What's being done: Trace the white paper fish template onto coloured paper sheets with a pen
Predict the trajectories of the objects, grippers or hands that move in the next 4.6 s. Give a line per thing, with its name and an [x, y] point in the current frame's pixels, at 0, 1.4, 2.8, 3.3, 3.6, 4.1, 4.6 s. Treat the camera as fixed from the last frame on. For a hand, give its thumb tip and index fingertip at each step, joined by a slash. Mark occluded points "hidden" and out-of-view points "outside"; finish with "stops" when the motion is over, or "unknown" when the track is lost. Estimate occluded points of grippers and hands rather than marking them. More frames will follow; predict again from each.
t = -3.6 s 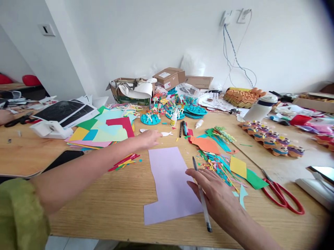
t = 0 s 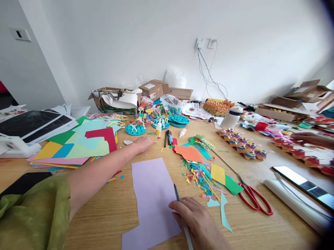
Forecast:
clear pen with black ends: [183, 217] [200, 204] [192, 228] [176, 233] [170, 234] [163, 232] [162, 232]
white paper fish template: hidden [164, 185] [158, 229] [147, 237] [143, 239] stops
right hand: [178, 210]/[169, 212] [176, 187]/[180, 181] [172, 219]/[173, 211] [165, 227]/[162, 214] [161, 229]/[157, 214] [157, 227]/[153, 211] [156, 227]/[151, 210]

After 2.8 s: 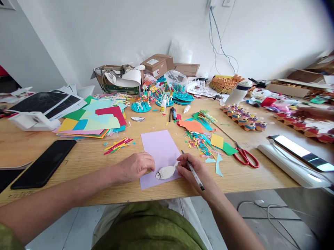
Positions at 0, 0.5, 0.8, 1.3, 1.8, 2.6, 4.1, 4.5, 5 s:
clear pen with black ends: [193, 171] [180, 176] [175, 177] [170, 176] [169, 176] [169, 177] [194, 175] [203, 179] [187, 188]
white paper fish template: [166, 172] [159, 177] [156, 178] stops
left hand: [149, 166]/[154, 176] [144, 176]/[154, 179] [143, 180]/[153, 178] [144, 180]/[151, 183] [143, 182]/[153, 179] [145, 173]/[150, 180] [149, 177]/[154, 186] [149, 175]/[154, 185] [150, 183]/[154, 184]
right hand: [177, 166]/[178, 162] [171, 173]/[169, 165] [168, 174]/[165, 165] [165, 173]/[162, 165] [164, 174]/[160, 164] [165, 174]/[160, 166] [180, 163]/[176, 159] [184, 166]/[176, 165] [170, 178]/[164, 176]

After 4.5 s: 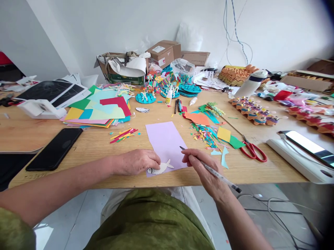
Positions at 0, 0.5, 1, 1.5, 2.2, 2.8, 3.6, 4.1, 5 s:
clear pen with black ends: [210, 169] [192, 177] [177, 176] [177, 176] [177, 176] [176, 176] [190, 155] [175, 159] [177, 168]
left hand: [154, 164]/[159, 173] [156, 171]/[160, 173] [155, 170]/[161, 172] [153, 172]/[152, 175] [147, 163]/[156, 169] [150, 173]/[156, 177] [152, 175]/[156, 177] [154, 183]/[156, 180] [154, 165]/[153, 169]
right hand: [191, 156]/[182, 155] [176, 167]/[170, 166] [165, 168]/[162, 164] [166, 167]/[161, 164] [165, 167]/[161, 164] [165, 167]/[161, 164] [171, 154]/[171, 155] [160, 156]/[159, 158] [162, 160]/[159, 160]

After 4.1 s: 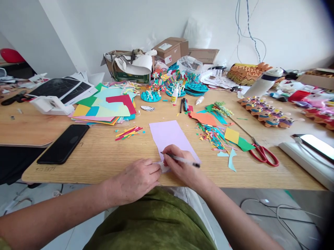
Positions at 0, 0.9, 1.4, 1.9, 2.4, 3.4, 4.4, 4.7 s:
clear pen with black ends: [180, 159] [182, 168] [191, 166] [193, 166] [189, 166] [179, 167] [175, 167] [176, 168]
white paper fish template: [163, 167] [161, 168] [162, 168] [161, 168] [160, 168] [157, 169] stops
left hand: [158, 181]/[160, 179] [159, 164]/[157, 168] [158, 164]/[158, 169] [159, 163]/[158, 169] [159, 161]/[161, 167] [161, 161]/[159, 165] [161, 161]/[166, 166] [160, 160]/[165, 166]
right hand: [165, 155]/[164, 157] [167, 159]/[164, 159] [173, 157]/[171, 156] [172, 165]/[169, 167] [169, 166]/[167, 169] [160, 168]/[158, 170] stops

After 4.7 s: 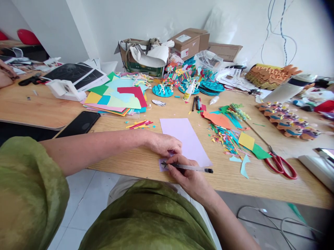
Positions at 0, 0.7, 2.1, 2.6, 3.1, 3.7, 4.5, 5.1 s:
clear pen with black ends: [187, 167] [189, 167] [190, 167] [189, 167] [188, 167] [191, 165] [194, 161] [201, 161]
white paper fish template: [165, 165] [166, 165] [168, 165] [168, 164] [167, 163] [169, 163] [172, 163] [175, 163]
left hand: [170, 157]/[174, 163] [169, 157]/[173, 162] [166, 148]/[170, 155] [168, 180]/[172, 179] [168, 180]/[173, 176] [169, 178]/[173, 172] [168, 177]/[172, 173] [170, 176]/[171, 175]
right hand: [170, 165]/[167, 167] [170, 165]/[168, 167] [172, 163]/[170, 165] [173, 164]/[169, 165] [172, 163]/[169, 165] [174, 162]/[172, 164] [178, 159]/[176, 161] [183, 158]/[181, 161]

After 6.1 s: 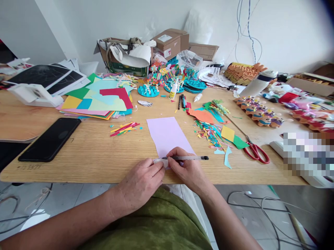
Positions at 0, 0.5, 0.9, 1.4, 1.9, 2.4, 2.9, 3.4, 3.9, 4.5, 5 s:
clear pen with black ends: [185, 158] [189, 157] [192, 158] [193, 156] [193, 154] [195, 153] [195, 154] [198, 156] [195, 155] [196, 159] [196, 162]
white paper fish template: [164, 163] [165, 163] [165, 164] [165, 163] [165, 162] [165, 162] [166, 162] [168, 160] stops
left hand: [160, 177]/[164, 173] [161, 177]/[163, 174] [161, 177]/[163, 173] [163, 177]/[162, 177] [163, 177]/[163, 176] [163, 176]/[164, 177] [163, 176]/[166, 174] [165, 176]/[172, 163] stops
right hand: [169, 158]/[168, 161] [173, 158]/[172, 161] [176, 158]/[175, 161] [177, 158]/[176, 161] [180, 156]/[177, 158] [180, 154]/[179, 156] [180, 155]/[179, 157] [181, 155]/[180, 156] [179, 155]/[179, 157] [180, 158]/[179, 161] [180, 160]/[178, 163]

